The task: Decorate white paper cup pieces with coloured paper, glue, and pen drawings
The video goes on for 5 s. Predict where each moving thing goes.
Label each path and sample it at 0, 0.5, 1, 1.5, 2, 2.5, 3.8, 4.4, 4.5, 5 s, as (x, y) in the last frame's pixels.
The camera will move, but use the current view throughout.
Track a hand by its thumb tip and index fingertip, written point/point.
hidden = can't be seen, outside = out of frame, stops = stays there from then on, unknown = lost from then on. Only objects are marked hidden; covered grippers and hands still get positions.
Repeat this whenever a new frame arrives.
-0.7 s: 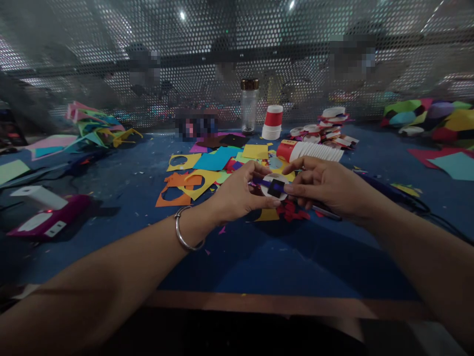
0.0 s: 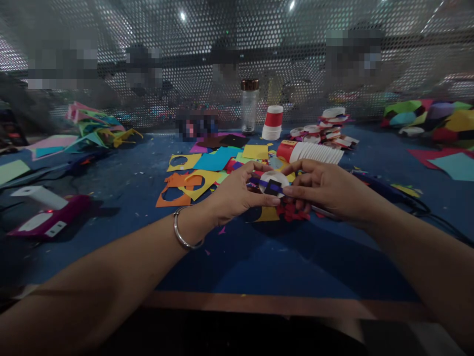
round white paper cup piece: (274, 185) (271, 181) (272, 182) (271, 182) (272, 182) (279, 193) (285, 195) stops
blue paper strip with black square: (273, 187) (271, 184) (271, 184) (271, 184) (272, 185) (279, 196) (283, 197) stops
left hand: (285, 205)/(270, 174) (281, 201)/(266, 173) (283, 201)/(270, 177) (283, 200)/(268, 176) (284, 201)/(268, 177) (290, 212)/(282, 184) (270, 194)/(266, 179) (265, 196)/(265, 184) (266, 197)/(266, 189) (277, 197)/(262, 193)
right hand: (274, 195)/(280, 179) (277, 194)/(282, 177) (277, 195)/(281, 178) (278, 195)/(283, 178) (279, 190)/(283, 181) (277, 185)/(279, 184) (276, 187)/(279, 184) stops

